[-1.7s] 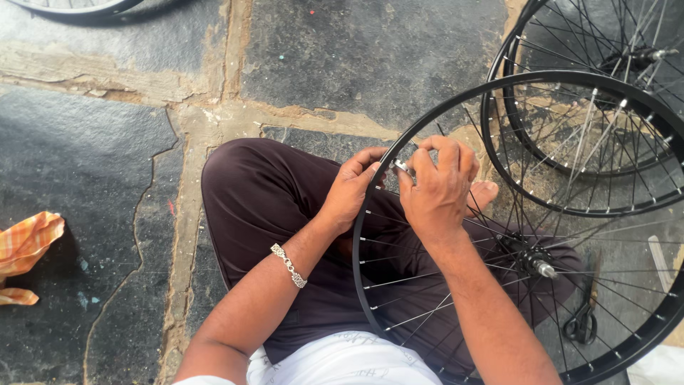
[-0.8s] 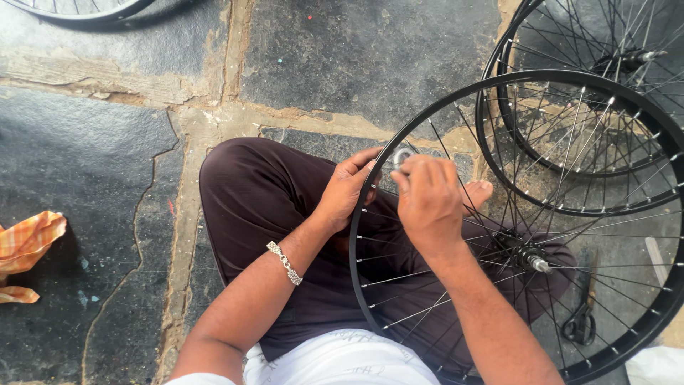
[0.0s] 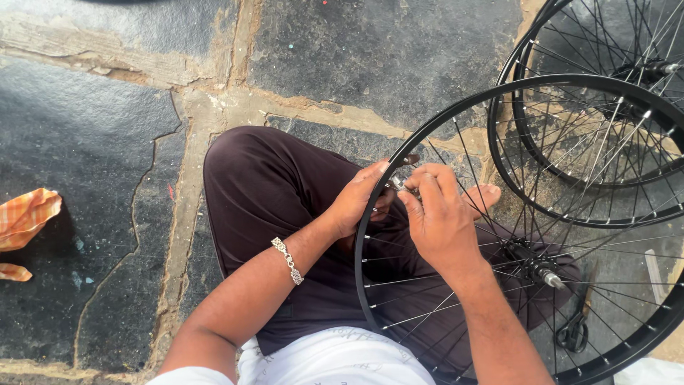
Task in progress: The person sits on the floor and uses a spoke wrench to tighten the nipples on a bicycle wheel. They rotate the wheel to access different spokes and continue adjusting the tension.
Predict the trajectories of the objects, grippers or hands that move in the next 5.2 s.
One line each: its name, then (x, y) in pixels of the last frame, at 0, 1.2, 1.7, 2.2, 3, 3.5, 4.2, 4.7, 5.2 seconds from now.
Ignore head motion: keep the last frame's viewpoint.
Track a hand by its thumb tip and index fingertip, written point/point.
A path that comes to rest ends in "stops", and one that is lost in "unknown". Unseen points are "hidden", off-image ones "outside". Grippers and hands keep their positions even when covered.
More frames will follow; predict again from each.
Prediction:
black spoked bicycle wheel: (529, 257) (530, 261) (533, 274) (509, 226) (514, 221) (509, 248) (538, 266) (533, 266) (524, 261)
round silver spoke wrench: (400, 184) (402, 191) (401, 198) (405, 199) (401, 196) (400, 198) (403, 194) (401, 196) (390, 197)
left hand: (383, 166)/(404, 164) (387, 164)/(409, 163) (392, 171)/(406, 180) (394, 176)/(410, 183) (389, 174)/(410, 176) (386, 174)/(399, 185) (387, 169)/(404, 163) (385, 172)/(398, 164) (381, 170)/(394, 163)
right hand: (403, 194)/(411, 185) (398, 199)/(407, 183) (407, 213)/(410, 205) (409, 205)/(413, 183) (401, 213)/(403, 200) (407, 208)/(410, 177) (399, 209)/(413, 189) (402, 204)/(408, 200) (396, 200)/(406, 200)

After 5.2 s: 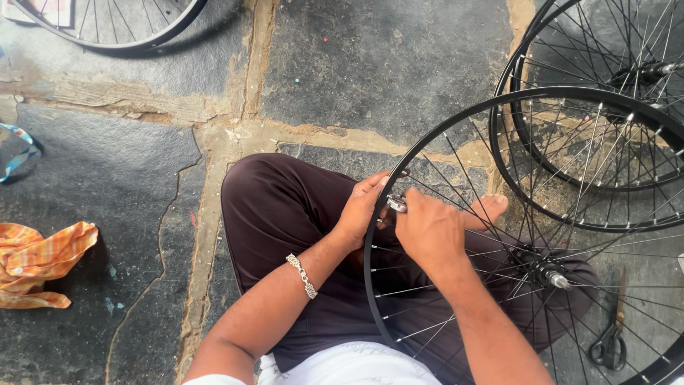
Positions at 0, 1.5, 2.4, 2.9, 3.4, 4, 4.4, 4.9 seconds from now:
round silver spoke wrench: (397, 203) (397, 204) (405, 191) (405, 192) (406, 193) (399, 193) (408, 191) (409, 193)
left hand: (387, 179)/(400, 171) (386, 180)/(400, 172) (379, 196)/(388, 204) (378, 194)/(384, 203) (382, 198)/(388, 201) (373, 200)/(382, 190) (379, 202)/(386, 182) (380, 203)/(391, 182)
right hand: (402, 206)/(412, 206) (403, 206)/(408, 197) (396, 202)/(416, 184) (403, 200)/(417, 183) (407, 198)/(415, 192) (398, 200)/(409, 203) (412, 195)/(423, 192) (401, 201)/(421, 195)

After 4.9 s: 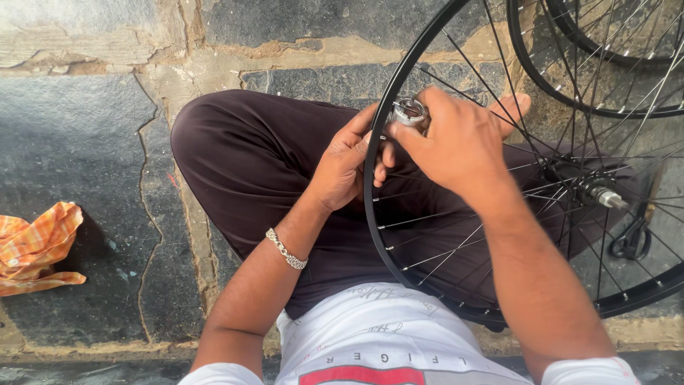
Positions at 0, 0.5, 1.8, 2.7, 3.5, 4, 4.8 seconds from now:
right hand: (400, 125)/(426, 113) (404, 114)/(417, 102) (397, 111)/(417, 110) (400, 109)/(420, 75) (413, 96)/(421, 87) (411, 110)/(420, 101) (399, 110)/(414, 105)

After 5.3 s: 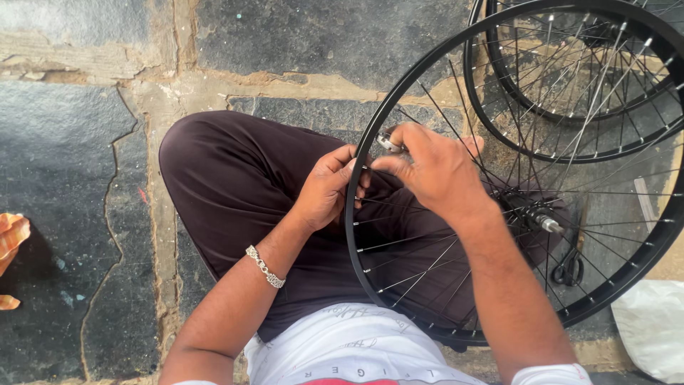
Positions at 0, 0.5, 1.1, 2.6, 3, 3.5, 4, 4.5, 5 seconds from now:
black spoked bicycle wheel: (526, 207) (521, 209) (515, 208) (529, 190) (529, 194) (527, 192) stops
round silver spoke wrench: (389, 142) (400, 130) (373, 165) (378, 157) (381, 158) (382, 158) (379, 156) (374, 159) (383, 156)
left hand: (358, 159)/(367, 163) (356, 158)/(367, 167) (355, 152)/(375, 140) (354, 145)/(368, 131) (359, 145)/(371, 133) stops
right hand: (382, 155)/(400, 146) (417, 135)/(407, 118) (377, 171)/(379, 159) (373, 167)/(382, 156) (379, 165)/(388, 152) (375, 165)/(383, 151) (380, 161)/(390, 161) (376, 164)/(385, 153) (375, 161)/(386, 141)

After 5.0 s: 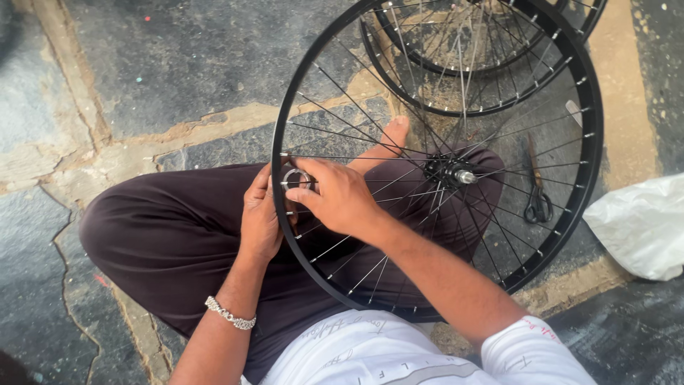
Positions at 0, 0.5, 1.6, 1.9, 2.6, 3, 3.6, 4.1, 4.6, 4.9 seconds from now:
black spoked bicycle wheel: (445, 168) (446, 169) (444, 174) (443, 175) (434, 175) (420, 181) (415, 169) (414, 172) (421, 159) (426, 160)
round silver spoke wrench: (297, 182) (295, 185) (295, 188) (293, 189) (307, 186) (276, 178) (263, 172) (266, 174) stops
left hand: (279, 177)/(287, 159) (277, 178)/(287, 160) (279, 175)/(291, 156) (279, 175)/(291, 155) (278, 205)/(297, 202) (243, 173)/(262, 146) (251, 164)/(263, 138) (253, 163)/(266, 138) (249, 166)/(265, 147) (246, 165)/(265, 145)
right hand: (289, 189)/(297, 166) (294, 189)/(303, 181) (292, 202)/(290, 166) (291, 200)/(287, 171) (305, 198)/(299, 173) (278, 185)/(276, 167) (259, 168)/(265, 160) (264, 169)/(264, 166) (265, 192)/(263, 169) (278, 179)/(290, 173)

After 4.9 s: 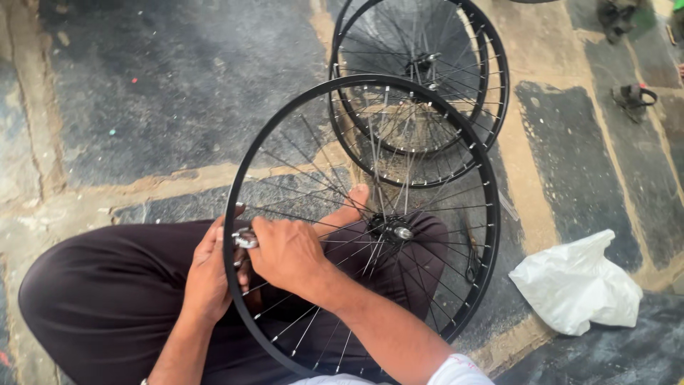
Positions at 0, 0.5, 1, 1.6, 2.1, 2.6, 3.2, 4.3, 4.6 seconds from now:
right hand: (252, 241)/(264, 235) (255, 249)/(256, 239) (255, 253)/(261, 230) (250, 250)/(262, 238) (251, 254)/(256, 239) (249, 256)/(258, 238) (247, 256)/(256, 235) (253, 244)/(256, 234) (247, 253)/(260, 234)

